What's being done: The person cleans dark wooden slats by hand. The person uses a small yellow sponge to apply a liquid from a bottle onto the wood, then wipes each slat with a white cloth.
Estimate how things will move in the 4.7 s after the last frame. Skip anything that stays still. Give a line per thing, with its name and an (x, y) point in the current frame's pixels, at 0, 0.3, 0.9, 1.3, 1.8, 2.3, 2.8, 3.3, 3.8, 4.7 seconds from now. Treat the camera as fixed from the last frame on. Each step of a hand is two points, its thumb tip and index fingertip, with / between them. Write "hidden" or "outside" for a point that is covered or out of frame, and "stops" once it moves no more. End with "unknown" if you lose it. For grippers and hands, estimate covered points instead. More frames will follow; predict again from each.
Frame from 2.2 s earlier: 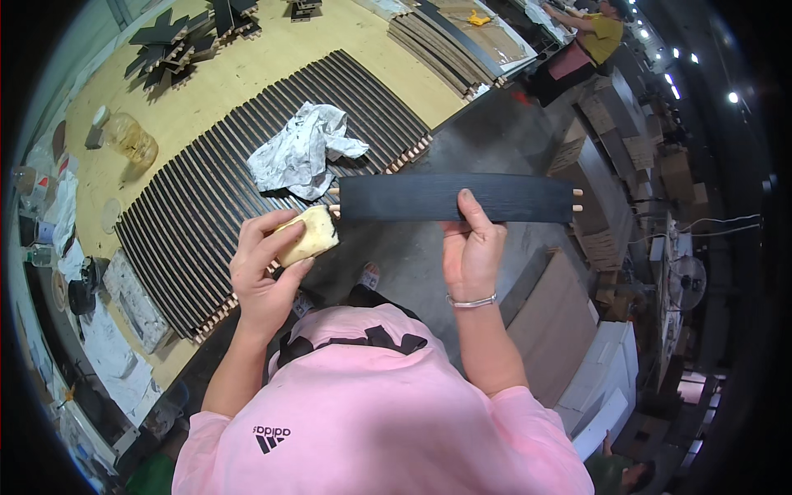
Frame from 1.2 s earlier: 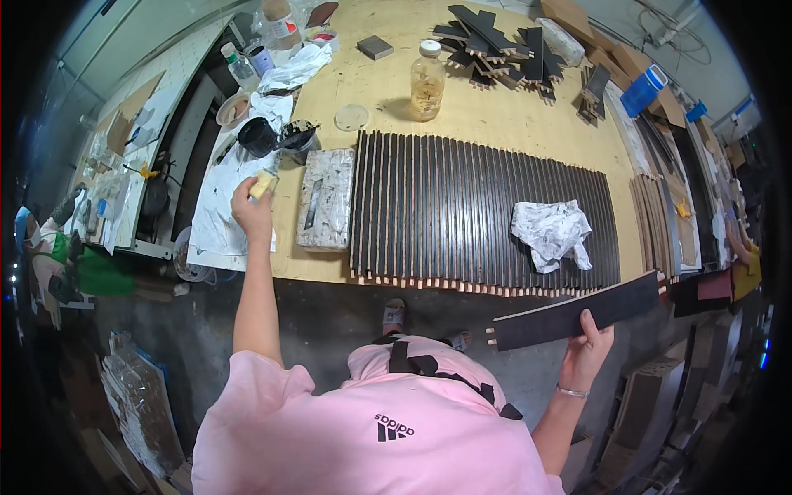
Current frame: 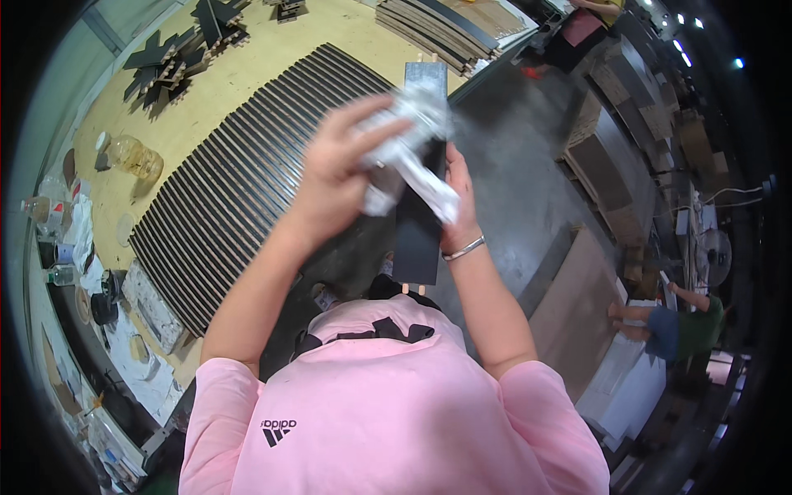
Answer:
dark wooden slat with dowels: (422, 179) (451, 156) (434, 172) (451, 90) outside (405, 46) stops
dark wooden slat with dowels: hidden hidden hidden hidden hidden (360, 103) (361, 100) (401, 62) (345, 75) (297, 130)
dark wooden slat with dowels: hidden hidden hidden hidden hidden (354, 107) (355, 105) (370, 73) stops
stained white cloth: (406, 146) (343, 273) (290, 184) (293, 182) (289, 186) (286, 190) (287, 186) (290, 181) (387, 157) (216, 147)
left hand: (361, 173)/(406, 134) (317, 285)/(328, 281) (259, 206)/(277, 191) (284, 201)/(289, 180) (284, 208)/(287, 188) (287, 210)/(288, 189) (288, 206)/(289, 186) (278, 202)/(287, 180) (358, 190)/(377, 183) (274, 106)/(296, 107)
right hand: (459, 147)/(424, 134) (481, 125)/(435, 125) (472, 158)/(416, 163) (470, 82)/(434, 91) (431, 19)/(441, 14) (384, 62)/(393, 51) (368, 99)/(368, 103) (421, 55)/(400, 52) (375, 61)/(341, 64) (323, 92)/(290, 125)

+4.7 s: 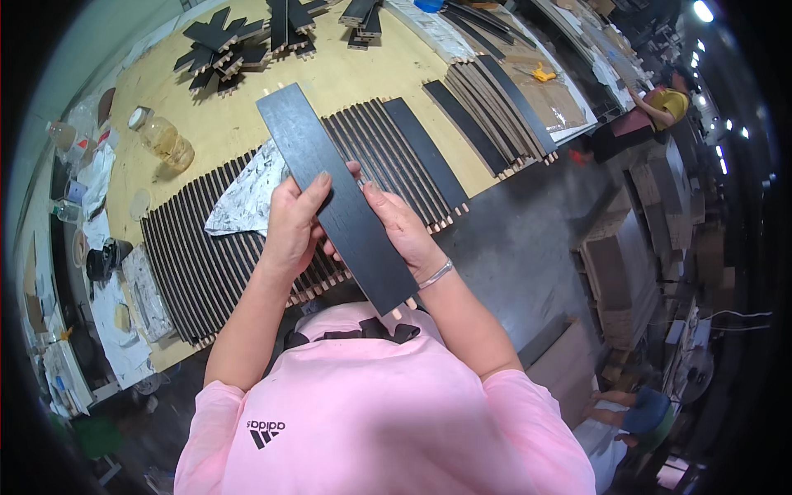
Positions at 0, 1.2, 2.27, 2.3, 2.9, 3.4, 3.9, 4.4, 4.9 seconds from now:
dark wooden slat with dowels: (337, 198) (347, 201) (356, 215) (356, 215) (363, 224) (374, 219) (383, 162) (338, 186) (304, 199)
small yellow sponge: (123, 317) (123, 317) (123, 317) (123, 317) (123, 317) (123, 317) (123, 317) (124, 308) (129, 268)
stained white cloth: (251, 196) (364, 198) (269, 150) (291, 158) (261, 173) (251, 173) stops
left hand: (320, 176)/(343, 177) (343, 231)/(364, 212) (270, 149)/(275, 145) (300, 173)/(304, 164) (268, 146)/(267, 125) (261, 200)/(263, 183) (319, 255)/(315, 236) (124, 305)/(116, 303) (137, 281)/(120, 269)
right hand: (374, 177)/(331, 198) (392, 212)/(356, 224) (369, 270)/(367, 246) (369, 269)/(366, 245) (389, 293)/(377, 263) (519, 191)/(448, 186) (385, 174)/(372, 161) (332, 214)/(326, 206) (296, 220)/(297, 192)

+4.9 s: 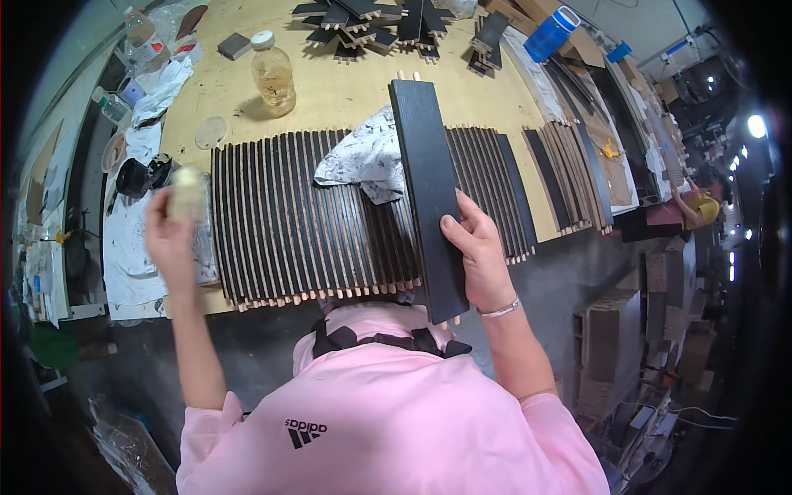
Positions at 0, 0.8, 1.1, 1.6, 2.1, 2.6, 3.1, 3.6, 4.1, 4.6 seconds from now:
dark wooden slat with dowels: (432, 198) (475, 210) (487, 209) (485, 217) (480, 229) (478, 230) (478, 213) (500, 201) (476, 226) (480, 230)
small yellow sponge: (186, 197) (466, 202) (470, 263) (477, 243) (480, 256) (481, 251) (491, 235) (482, 325) (459, 147) (448, 130)
left hand: (191, 215)/(171, 194) (446, 236)/(460, 197) (450, 279)/(475, 248) (444, 266)/(488, 252) (451, 275)/(491, 262) (454, 257)/(485, 244) (468, 254)/(499, 241) (470, 330)/(501, 318) (412, 159)/(445, 141) (401, 152)/(425, 132)
right hand: (442, 217)/(434, 190) (487, 232)/(480, 204) (497, 227)/(490, 201) (498, 234)/(487, 208) (497, 242)/(480, 218) (494, 245)/(478, 222) (491, 231)/(483, 207) (508, 206)/(497, 186) (490, 242)/(483, 213) (498, 246)/(486, 228)

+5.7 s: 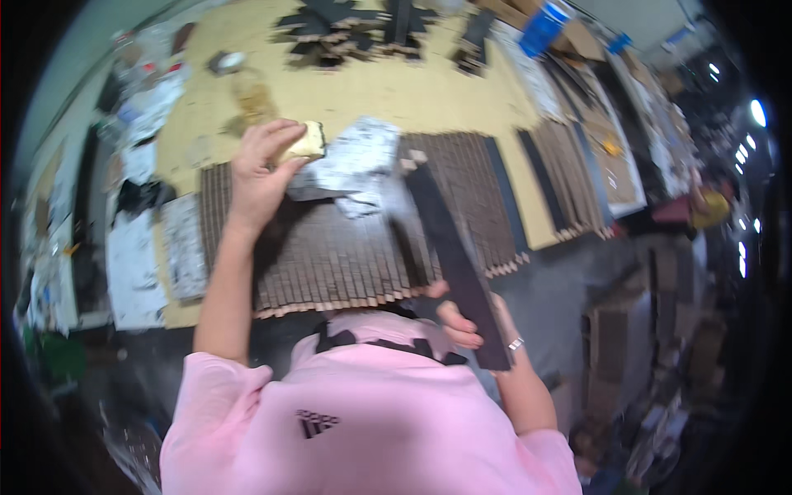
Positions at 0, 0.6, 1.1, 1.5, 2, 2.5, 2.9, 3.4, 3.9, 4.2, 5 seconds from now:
dark wooden slat with dowels: (459, 264) (455, 248) (457, 251) (477, 245) (471, 241) (504, 216) (472, 222) (456, 239) (464, 225) (501, 207) (546, 223)
small yellow sponge: (299, 142) (137, 248) (143, 259) stops
stained white cloth: (351, 167) (351, 167) (359, 162) (486, 276) (467, 267) (465, 293) (471, 243) (472, 223) (456, 175) (462, 278) (429, 297)
left hand: (293, 161)/(295, 130) (146, 239)/(132, 233) (373, 177)/(367, 142) (446, 301)/(477, 297) (433, 295)/(465, 286) (423, 311)/(453, 310) (432, 265)/(463, 251) (439, 241)/(466, 218) (446, 151)/(447, 151) (463, 268)/(448, 272) (418, 282)/(409, 286)
right hand: (469, 284)/(436, 294) (462, 271)/(431, 279) (461, 277)/(428, 282) (468, 267)/(446, 265) (477, 248)/(452, 243) (518, 221)/(508, 229) (487, 238)/(477, 229) (473, 258)/(471, 257) (472, 250)/(473, 253) (506, 230)/(498, 237) (553, 232)/(537, 238)

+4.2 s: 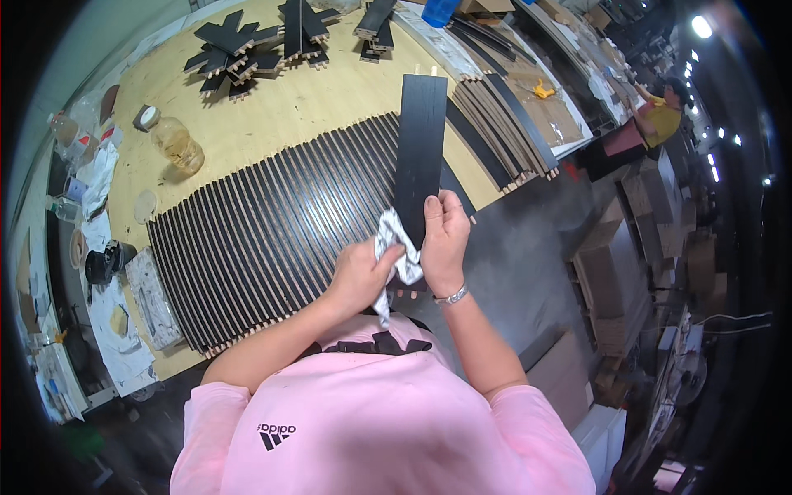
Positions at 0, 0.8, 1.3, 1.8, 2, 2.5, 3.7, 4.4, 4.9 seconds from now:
dark wooden slat with dowels: (418, 177) (472, 180) (464, 185) (382, 245) (428, 232) (380, 217) (440, 219) (465, 199) (379, 195)
stained white cloth: (395, 256) (369, 283) (351, 219) (307, 196) (307, 196) (307, 196) (315, 197) (322, 207) (322, 207)
left hand: (399, 247)/(388, 255) (360, 272)/(355, 278) (355, 226)/(345, 202) (364, 245)/(383, 210) (378, 252)/(376, 235) (360, 216)/(383, 230) (315, 210)/(320, 182) (381, 258)/(382, 224) (333, 240)/(342, 244)
right hand: (429, 198)/(425, 207) (481, 186)/(468, 197) (479, 190)/(464, 203) (411, 229)/(390, 240) (418, 235)/(398, 246) (381, 257)/(378, 236) (435, 232)/(431, 223) (446, 226)/(454, 204) (375, 230)/(370, 209)

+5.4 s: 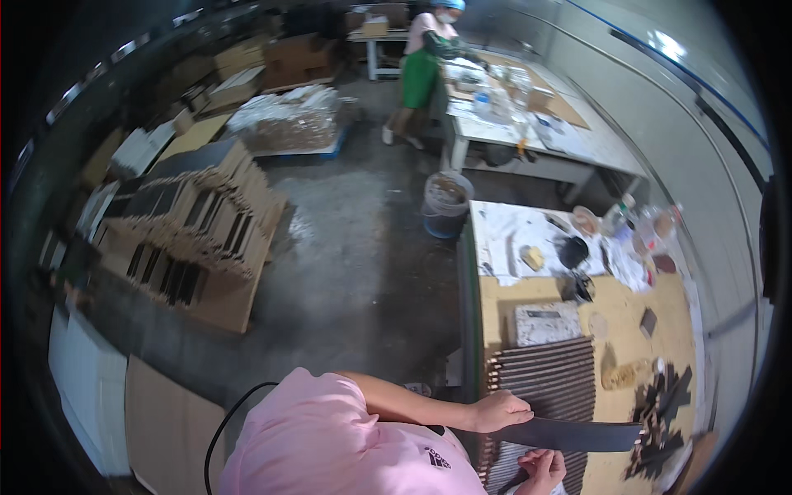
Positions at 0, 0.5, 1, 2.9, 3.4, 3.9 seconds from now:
dark wooden slat with dowels: (563, 434) (535, 401) (551, 416) (514, 433) (521, 420) (514, 420)
thin metal scraper blade: (547, 313) (547, 313) (547, 313) (543, 310) (533, 338) (566, 402)
left hand: (531, 419)/(522, 420) (493, 418)/(487, 415) (510, 435)/(499, 438) (528, 319)/(533, 314) (504, 331)/(525, 327) (554, 391)/(559, 392)
right hand: (549, 450)/(538, 455) (523, 416)/(518, 415) (539, 436)/(550, 422) (473, 456)/(476, 449) (483, 446)/(483, 433) (478, 452)/(468, 430)

